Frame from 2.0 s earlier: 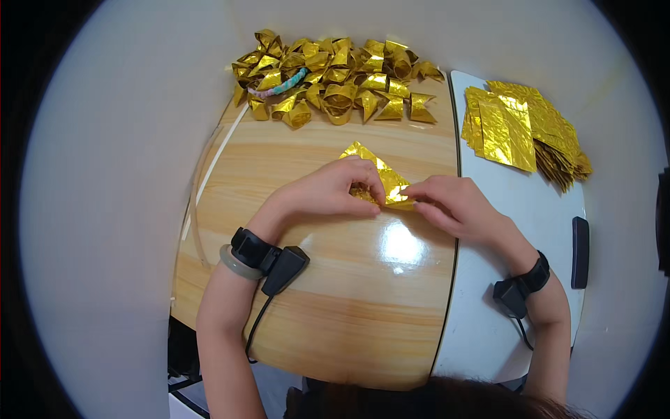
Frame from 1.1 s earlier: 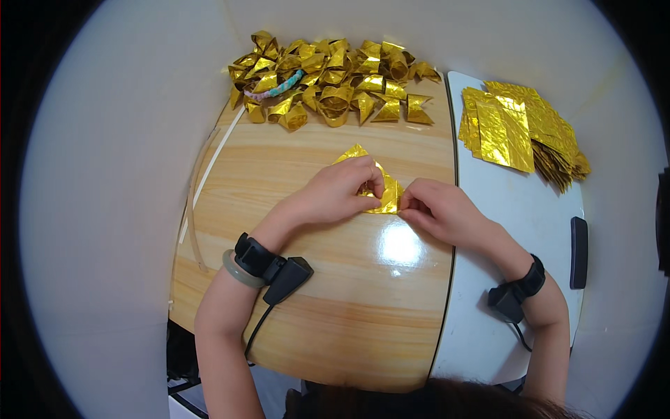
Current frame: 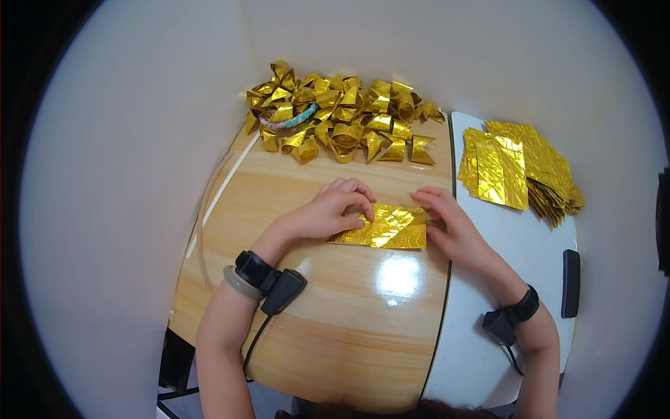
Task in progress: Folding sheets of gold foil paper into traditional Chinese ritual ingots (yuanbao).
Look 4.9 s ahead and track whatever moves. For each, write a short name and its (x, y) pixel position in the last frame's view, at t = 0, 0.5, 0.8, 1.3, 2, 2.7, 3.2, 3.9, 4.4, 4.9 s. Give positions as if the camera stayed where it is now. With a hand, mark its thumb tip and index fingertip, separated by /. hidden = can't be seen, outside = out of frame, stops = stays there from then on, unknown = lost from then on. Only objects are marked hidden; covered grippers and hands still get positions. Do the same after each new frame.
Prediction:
gold foil paper folded into an ingot: (385, 226) (385, 230) (387, 237) (389, 240) (382, 233) (395, 227) (387, 238) (387, 243) (383, 243) (388, 248)
left hand: (362, 227)/(368, 220) (361, 237)/(369, 222) (353, 241)/(370, 226) (353, 244)/(372, 228) (359, 249)/(371, 228) (372, 244)/(374, 223) (369, 248)/(379, 221) (367, 258)/(378, 230) (331, 261)/(332, 244) (370, 272)/(382, 238)
right hand: (432, 226)/(416, 199) (429, 251)/(412, 226) (432, 244)/(414, 224) (422, 256)/(412, 217) (416, 244)/(417, 229) (416, 236)/(421, 222) (416, 245)/(414, 237) (405, 252)/(405, 230) (401, 260)/(404, 228) (406, 269)/(403, 239)

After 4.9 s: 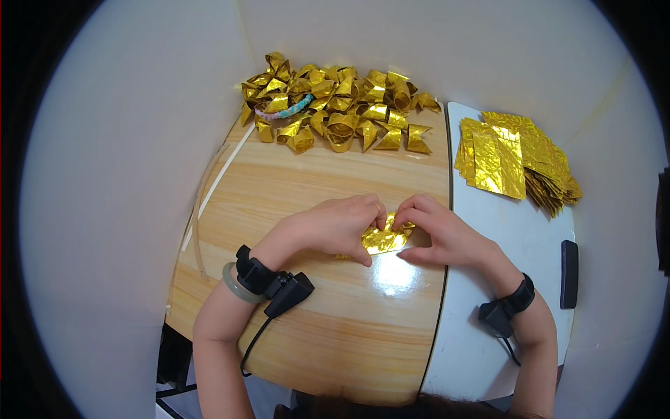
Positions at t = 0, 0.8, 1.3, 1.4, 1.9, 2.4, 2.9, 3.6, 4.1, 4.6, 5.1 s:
gold foil paper folded into an ingot: (384, 238) (382, 226) (380, 225) (379, 225) (378, 225) (383, 223) (385, 224) (390, 223) (389, 225) (377, 228) (374, 228)
left hand: (366, 263)/(378, 227) (357, 239)/(355, 232) (360, 220)/(357, 213) (360, 220)/(360, 214) (362, 220)/(377, 211) (354, 238)/(376, 224) (370, 231)/(370, 223) (362, 229)/(387, 220) (364, 228)/(389, 223) (364, 230)/(373, 215) (376, 220)/(373, 213)
right hand: (403, 259)/(400, 229) (397, 247)/(400, 227) (402, 226)/(399, 213) (403, 229)/(395, 214) (404, 235)/(395, 218) (410, 235)/(392, 212) (409, 243)/(392, 212) (425, 251)/(430, 192) (421, 216)/(413, 201) (409, 240)/(397, 221) (396, 250)/(386, 218)

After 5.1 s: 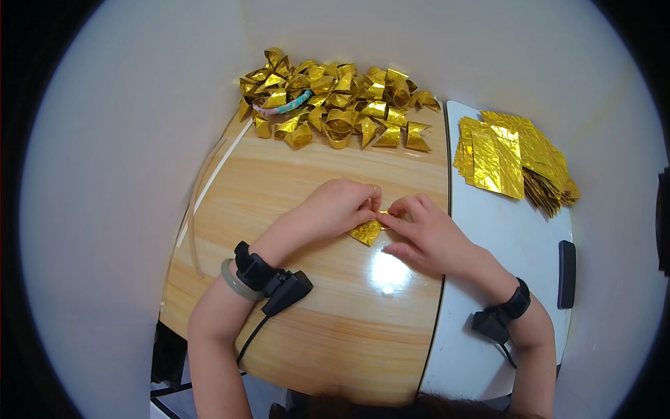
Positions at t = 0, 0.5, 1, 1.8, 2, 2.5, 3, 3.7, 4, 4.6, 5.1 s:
gold foil paper folded into an ingot: (373, 226) (380, 223) (387, 222) (380, 220) (375, 217) (376, 223) (375, 226) (395, 216) (392, 200) (399, 230) (387, 226)
left hand: (375, 218)/(371, 211) (379, 242)/(370, 209) (378, 243)/(376, 214) (362, 219)/(366, 206) (359, 219)/(372, 202) (364, 220)/(376, 216) (365, 228)/(376, 225) (376, 224)/(383, 218) (392, 204)/(388, 202) (380, 223)/(384, 211) (380, 233)/(381, 213)
right hand: (394, 248)/(385, 216) (404, 230)/(394, 212) (406, 225)/(403, 214) (405, 228)/(404, 222) (403, 228)/(400, 221) (404, 225)/(400, 219) (395, 256)/(387, 206) (399, 232)/(404, 203) (405, 235)/(398, 197) (406, 235)/(404, 205) (407, 227)/(404, 201)

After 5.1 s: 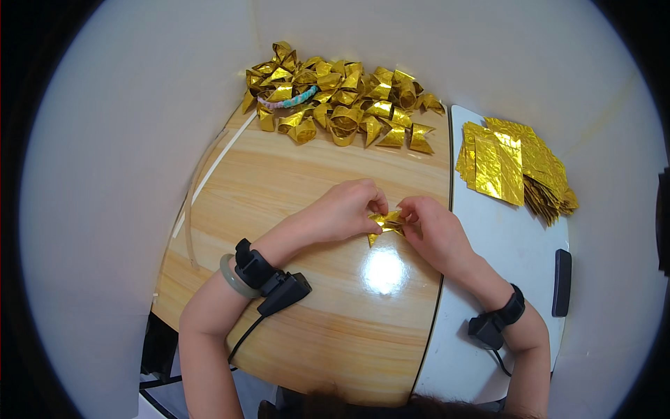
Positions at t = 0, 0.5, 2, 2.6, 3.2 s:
gold foil paper folded into an ingot: (386, 225) (379, 226) (383, 225) (393, 216) (399, 205)
left hand: (379, 232)/(381, 211) (376, 215)/(378, 210) (377, 223)/(369, 215) (393, 216)/(389, 215) (393, 202)/(390, 199)
right hand: (406, 227)/(404, 201) (399, 237)/(392, 222) (397, 238)/(401, 226) (402, 212)/(404, 214) (398, 216)/(398, 224)

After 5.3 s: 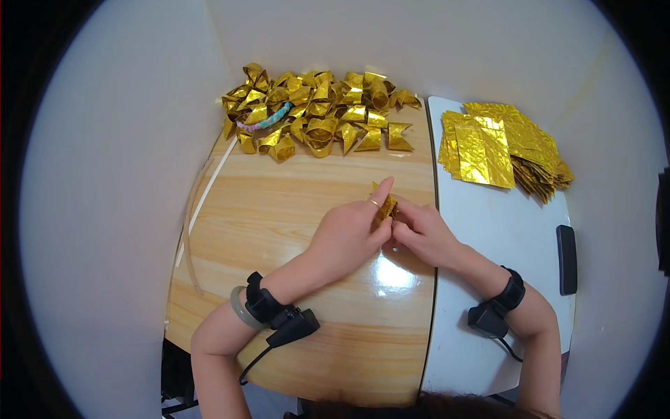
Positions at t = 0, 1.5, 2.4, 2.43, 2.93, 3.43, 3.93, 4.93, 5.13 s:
left hand: (385, 223)/(388, 179) (367, 190)/(371, 172) (380, 207)/(383, 184) (383, 209)/(383, 186) (379, 202)/(378, 190) (375, 204)/(384, 193) (376, 205)/(374, 187) (358, 202)/(366, 189) (367, 198)/(371, 191)
right hand: (390, 227)/(377, 207) (402, 191)/(386, 183) (400, 195)/(380, 201) (399, 196)/(380, 202) (394, 198)/(381, 205) (394, 191)/(375, 202) (397, 193)/(377, 201) (390, 204)/(376, 193) (402, 189)/(383, 187)

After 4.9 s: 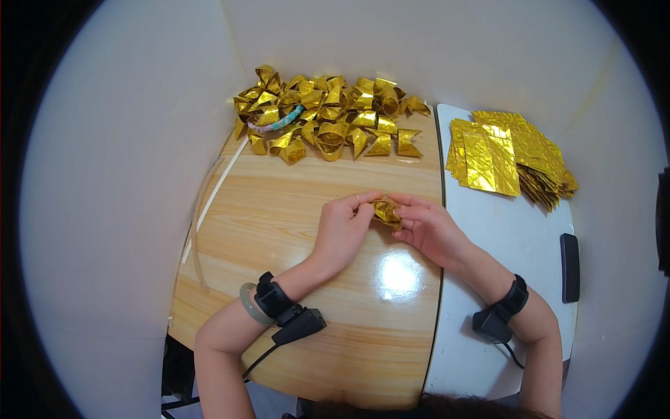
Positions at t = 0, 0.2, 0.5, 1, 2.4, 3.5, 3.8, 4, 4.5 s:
gold foil paper folded into an ingot: (385, 212) (393, 207) (392, 205) (385, 211) (385, 204) (375, 194) hidden hidden hidden
left hand: (369, 206)/(377, 193) (378, 202)/(382, 195) (382, 201)/(388, 196) (372, 206)/(379, 196) (365, 193)/(379, 192) (356, 182)/(359, 168) (342, 185)/(343, 170) (347, 188)/(349, 174) (354, 190)/(362, 186)
right hand: (401, 208)/(387, 197) (412, 195)/(394, 192) (411, 195)/(388, 197) (404, 202)/(391, 192) (402, 203)/(397, 190) (379, 210)/(373, 185) (433, 158)/(456, 125) (457, 181)/(479, 157) (477, 185)/(476, 177)

